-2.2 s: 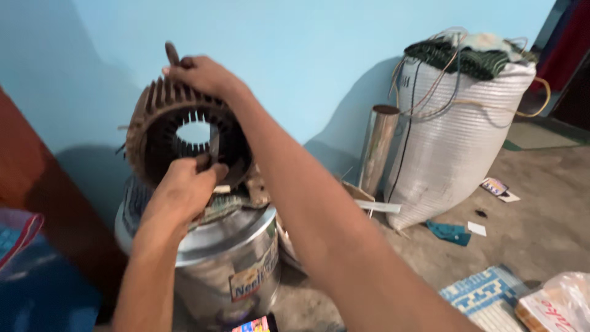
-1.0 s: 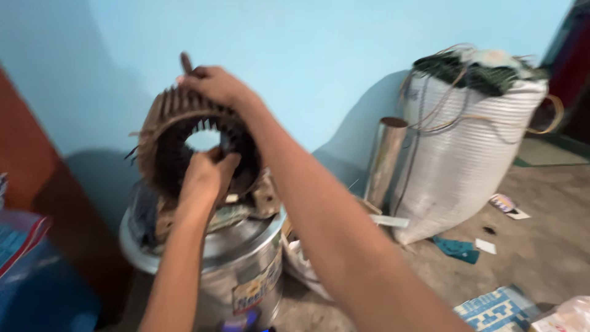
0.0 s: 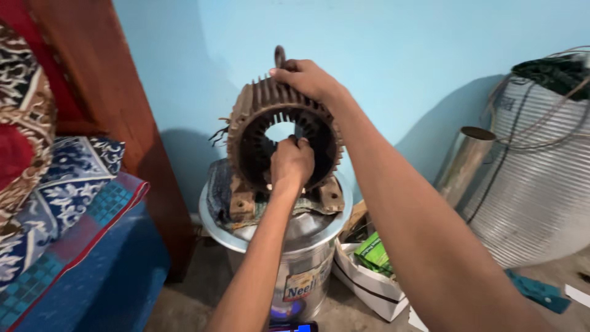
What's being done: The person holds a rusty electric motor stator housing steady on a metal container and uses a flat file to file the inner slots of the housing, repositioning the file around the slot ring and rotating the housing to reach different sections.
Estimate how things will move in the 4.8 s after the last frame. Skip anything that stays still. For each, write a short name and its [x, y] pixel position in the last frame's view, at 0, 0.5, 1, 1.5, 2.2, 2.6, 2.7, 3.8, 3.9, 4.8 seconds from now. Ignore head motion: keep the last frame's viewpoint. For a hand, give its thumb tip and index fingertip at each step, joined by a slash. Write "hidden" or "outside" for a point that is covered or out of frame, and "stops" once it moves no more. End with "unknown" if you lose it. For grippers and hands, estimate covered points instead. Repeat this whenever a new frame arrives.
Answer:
flat metal file: [298, 136] [300, 139] [298, 138] [303, 143] [315, 149] [315, 151] [310, 141] [310, 141] [314, 153] [288, 161]
left hand: [302, 141]/[299, 147] [310, 141]/[302, 142] [309, 140]/[296, 136] [314, 138]/[298, 132] [328, 144]/[313, 135] [331, 142]/[316, 127] [323, 148]/[317, 149] [325, 141]/[327, 138] [328, 152]/[309, 135] [309, 188]/[302, 188]

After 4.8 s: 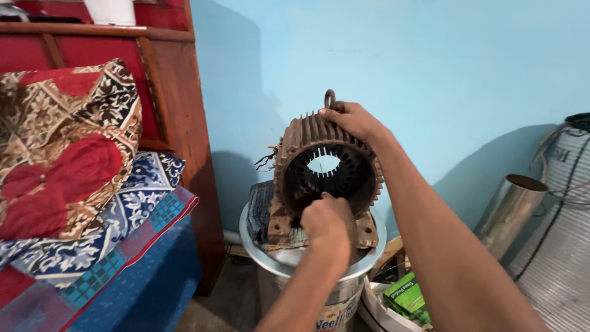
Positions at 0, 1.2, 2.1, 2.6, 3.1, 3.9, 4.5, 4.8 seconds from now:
flat metal file: [325, 192] [325, 202] [323, 205] [325, 196] [323, 187] [329, 194] [327, 181] [329, 186]
left hand: [343, 221]/[336, 220] [332, 218]/[322, 228] [324, 231]/[321, 208] [342, 245]/[328, 203] [340, 231]/[328, 201] [307, 123]/[306, 118] [350, 117]/[324, 105] [343, 117]/[330, 112]
right hand: [320, 112]/[326, 120] [317, 111]/[322, 117] [319, 112]/[325, 118] [319, 111]/[325, 118] [322, 110]/[328, 113] [335, 223]/[337, 217] [339, 215]/[334, 195] [342, 225]/[338, 201]

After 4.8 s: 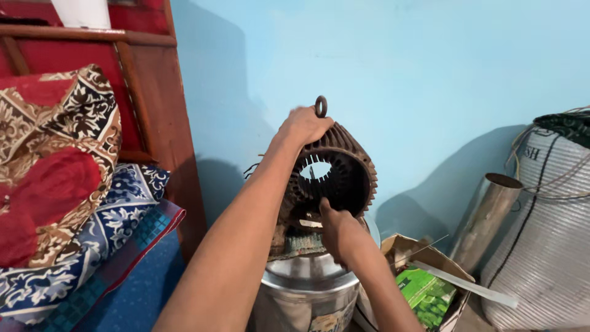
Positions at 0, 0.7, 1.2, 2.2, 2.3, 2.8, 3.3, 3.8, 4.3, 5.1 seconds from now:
flat metal file: [319, 192] [317, 186] [309, 191] [312, 212] [310, 196] [309, 190] [312, 199] [313, 203] [311, 196] [305, 189]
right hand: [333, 231]/[328, 206] [326, 206]/[324, 210] [310, 211]/[311, 204] [321, 227]/[318, 219] [317, 216]/[314, 215] [315, 214]/[317, 202] [317, 227]/[314, 213] [318, 223]/[308, 217] [311, 214]/[307, 218] [306, 202]/[313, 206]

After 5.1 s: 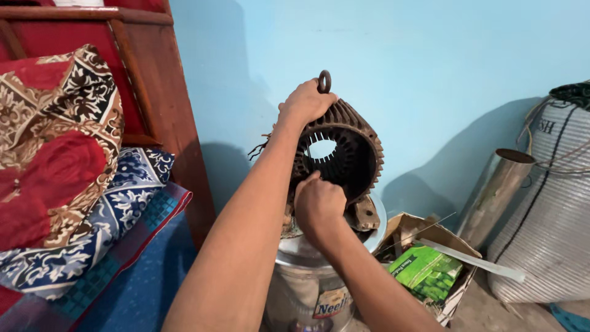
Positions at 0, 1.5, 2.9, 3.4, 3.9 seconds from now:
flat metal file: [311, 170] [326, 176] [325, 192] [321, 178] [316, 167]
right hand: [311, 182]/[319, 186] [341, 201]/[332, 195] [332, 210]/[328, 202] [326, 191]/[331, 213] [322, 183]/[323, 189]

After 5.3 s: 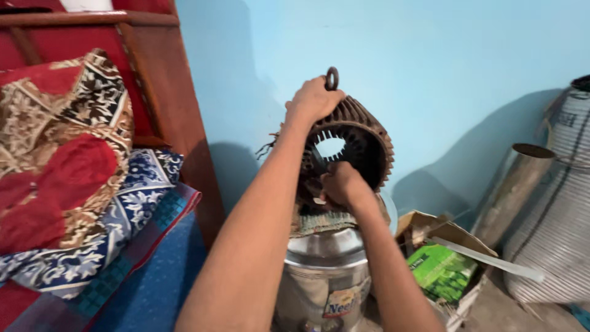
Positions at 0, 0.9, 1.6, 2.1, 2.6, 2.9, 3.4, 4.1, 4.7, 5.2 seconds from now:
flat metal file: [321, 166] [322, 170] [317, 162] [320, 171] [327, 176] [322, 166] [330, 169] [332, 174] [327, 168] [325, 166]
rusty motor stator housing: [336, 155] [336, 154] [342, 154] [338, 154] [340, 154] [341, 154] stops
right hand: [324, 177]/[323, 187] [325, 184]/[320, 190] [321, 178]/[324, 179] [333, 198]/[329, 188] [338, 193]/[330, 192] [318, 180]/[317, 185] [341, 189]/[340, 188] [338, 185]/[342, 194] [333, 189]/[329, 182] [327, 185]/[326, 186]

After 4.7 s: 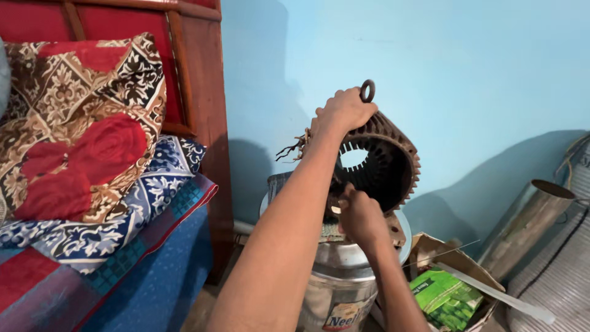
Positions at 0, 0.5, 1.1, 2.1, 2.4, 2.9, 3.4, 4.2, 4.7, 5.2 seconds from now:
flat metal file: [343, 178] [341, 177] [353, 192] [337, 183] [337, 189] [338, 178] [338, 179] [331, 167] [335, 171] [333, 180]
right hand: [346, 200]/[342, 192] [341, 195]/[339, 196] [366, 234]/[363, 211] [342, 194]/[337, 197] [339, 204]/[339, 192] [343, 198]/[342, 194] [342, 204]/[341, 201] [329, 191]/[332, 198] [332, 179]/[329, 184] [336, 197]/[329, 195]

